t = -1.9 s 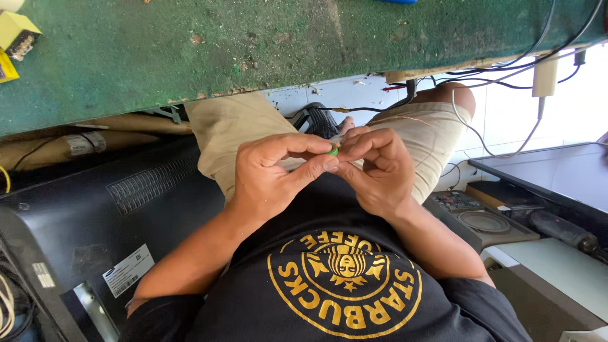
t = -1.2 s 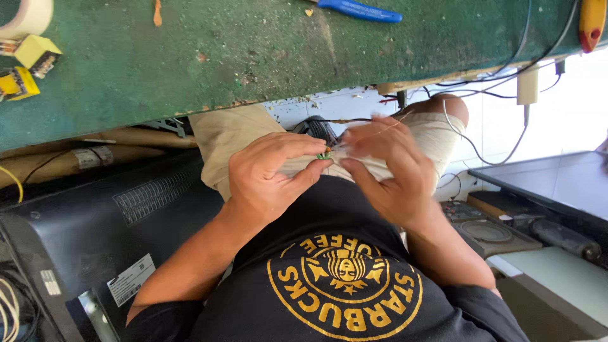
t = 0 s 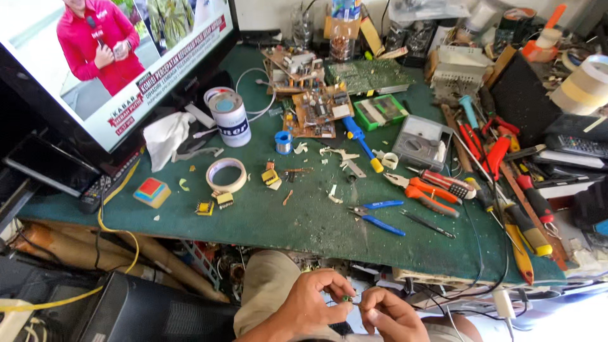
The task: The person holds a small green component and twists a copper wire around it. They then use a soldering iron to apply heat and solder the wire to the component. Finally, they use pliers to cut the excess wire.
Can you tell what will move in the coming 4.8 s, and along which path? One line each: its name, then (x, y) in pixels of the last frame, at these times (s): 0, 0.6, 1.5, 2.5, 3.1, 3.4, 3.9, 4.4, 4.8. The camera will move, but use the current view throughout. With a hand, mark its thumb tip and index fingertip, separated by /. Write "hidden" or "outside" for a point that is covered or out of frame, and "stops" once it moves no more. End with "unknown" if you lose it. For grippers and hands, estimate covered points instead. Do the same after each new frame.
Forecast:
small green toroid ring: (347, 298) (352, 298) (359, 297) (363, 298) (359, 295) (362, 304) (359, 294) (352, 303) (346, 309)
thin copper wire: hidden hidden (366, 303) (368, 302) (360, 302) (368, 316) (364, 290) (359, 303) (355, 315)
left hand: (348, 306)/(353, 297) (337, 286)/(338, 277) (360, 308)/(354, 294) (362, 306)/(357, 297) (359, 304)/(353, 292) (362, 314)/(359, 299) (358, 301)/(354, 289) (354, 313)/(353, 304) (346, 314)/(347, 306)
right hand: (367, 313)/(365, 314) (409, 321)/(409, 316) (368, 317)/(370, 290) (361, 306)/(362, 305) (355, 314)/(358, 304) (366, 309)/(363, 310) (361, 312)/(361, 308) (370, 301)/(359, 303) (365, 316)/(364, 319)

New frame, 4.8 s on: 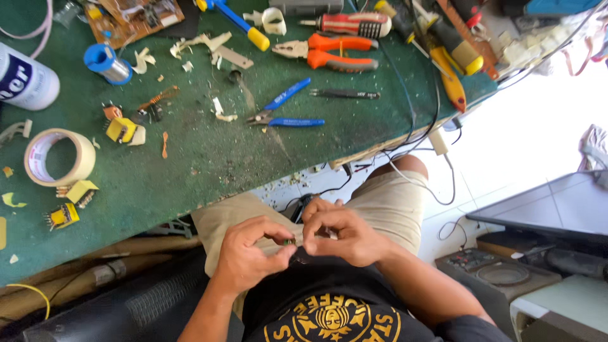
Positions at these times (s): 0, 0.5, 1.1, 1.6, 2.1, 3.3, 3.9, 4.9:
small green toroid ring: (289, 242) (291, 249) (269, 215) (252, 189) (252, 195) (294, 218) (291, 217) (270, 210)
thin copper wire: (298, 246) (303, 250) (288, 235) (277, 223) (274, 229) (267, 280) (266, 281) (253, 276)
left hand: (292, 245)/(289, 239) (299, 251)/(301, 240) (273, 230)/(277, 229) (247, 191)/(252, 178) (249, 198)/(252, 181) (299, 229)/(291, 211) (297, 228)/(289, 210) (274, 218)/(269, 203)
right hand: (306, 246)/(308, 247) (326, 262)/(328, 255) (333, 270)/(328, 271) (326, 267)/(317, 260) (347, 262)/(324, 263) (316, 213)/(306, 217) (305, 214)/(296, 222) (320, 202)/(310, 196)

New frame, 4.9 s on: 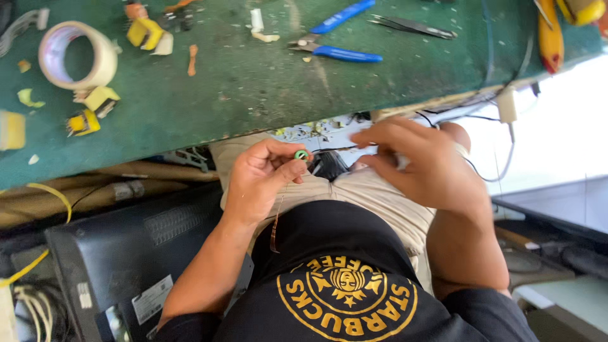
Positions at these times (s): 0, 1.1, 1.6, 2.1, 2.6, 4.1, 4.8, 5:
small green toroid ring: (301, 155) (262, 131) (307, 166) (316, 177) (313, 178) (297, 153) (300, 161) (300, 163)
thin copper wire: (276, 220) hidden (268, 235) (281, 240) (278, 237) hidden hidden hidden
left hand: (305, 164)/(301, 147) (264, 138)/(265, 124) (311, 174)/(308, 153) (319, 181)/(316, 169) (320, 181)/(315, 167) (302, 167)/(303, 154) (327, 175)/(325, 164) (293, 179)/(295, 167)
right hand: (363, 154)/(354, 145) (345, 175)/(330, 179) (334, 190)/(336, 145) (337, 173)/(333, 178) (330, 174)/(324, 172) (334, 166)/(325, 158) (328, 179)/(323, 176) (328, 165)/(317, 149)

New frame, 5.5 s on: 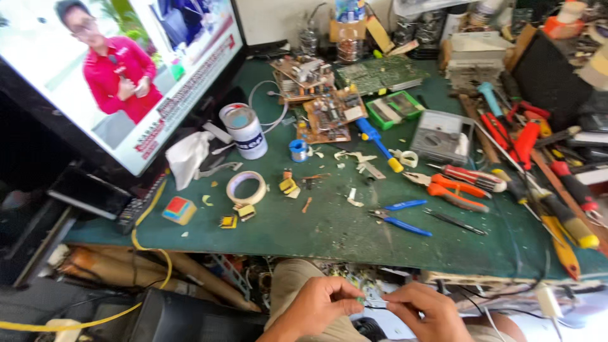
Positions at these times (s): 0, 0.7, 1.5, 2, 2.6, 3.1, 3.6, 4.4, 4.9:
small green toroid ring: (360, 299) (367, 297) (354, 256) (362, 258) (350, 254) (360, 258) (369, 274) (382, 292) (379, 291)
thin copper wire: hidden hidden hidden (358, 322) (351, 323) (372, 340) (338, 332) (350, 334) (346, 334)
left hand: (361, 305)/(362, 295) (368, 306)/(369, 296) (354, 262)/(357, 251) (361, 261)/(363, 250) (355, 260)/(352, 253) (358, 262)/(356, 256) (363, 280)/(364, 271) (382, 297)/(382, 288) (380, 296)/(377, 286)
right hand: (388, 306)/(383, 301) (395, 305)/(388, 291) (399, 274)/(391, 270) (395, 283)/(388, 277) (388, 292)/(377, 287) (415, 303)/(413, 279) (466, 282)/(461, 276) (396, 294)/(388, 295) (400, 289)/(396, 290)

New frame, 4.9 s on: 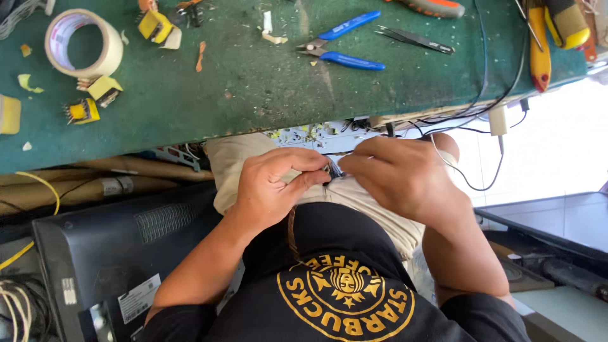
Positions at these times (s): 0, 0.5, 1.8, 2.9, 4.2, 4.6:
small green toroid ring: (326, 169) (327, 172) (289, 146) (300, 146) (328, 165) (330, 166)
thin copper wire: (291, 230) (286, 228) (263, 220) (262, 221) (286, 231) (288, 228)
left hand: (328, 174)/(323, 164) (326, 177)/(323, 165) (289, 155)/(287, 142) (299, 155)/(295, 141) (329, 167)/(324, 161) (329, 168)/(326, 164)
right hand: (352, 167)/(347, 167) (357, 159)/(347, 164) (377, 147)/(341, 130) (382, 167)/(384, 134) (371, 159)/(357, 162) (356, 162)/(346, 168)

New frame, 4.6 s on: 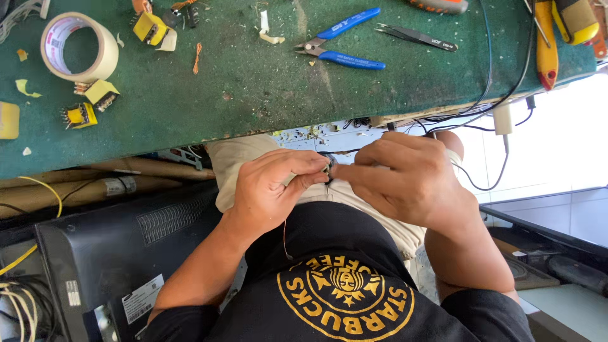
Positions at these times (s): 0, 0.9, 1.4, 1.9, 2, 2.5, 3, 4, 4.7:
small green toroid ring: (326, 169) (319, 166) (312, 167) (320, 170) (329, 172) (323, 167) (287, 143) (305, 163) (321, 180)
thin copper wire: (284, 234) (278, 232) (274, 234) (283, 235) (289, 234) (286, 231) (285, 225) (288, 222) (305, 232)
left hand: (326, 171)/(322, 167) (317, 172)/(315, 165) (309, 172)/(306, 163) (318, 177)/(316, 166) (324, 180)/(323, 166) (319, 176)/(316, 165) (283, 149)/(280, 137) (310, 169)/(298, 166) (319, 188)/(314, 178)
right hand: (351, 166)/(342, 171) (345, 171)/(336, 156) (341, 178)/(331, 149) (358, 156)/(364, 163) (351, 163)/(350, 166) (362, 152)/(354, 157) (324, 181)/(340, 138) (402, 161)/(417, 122) (334, 179)/(325, 174)

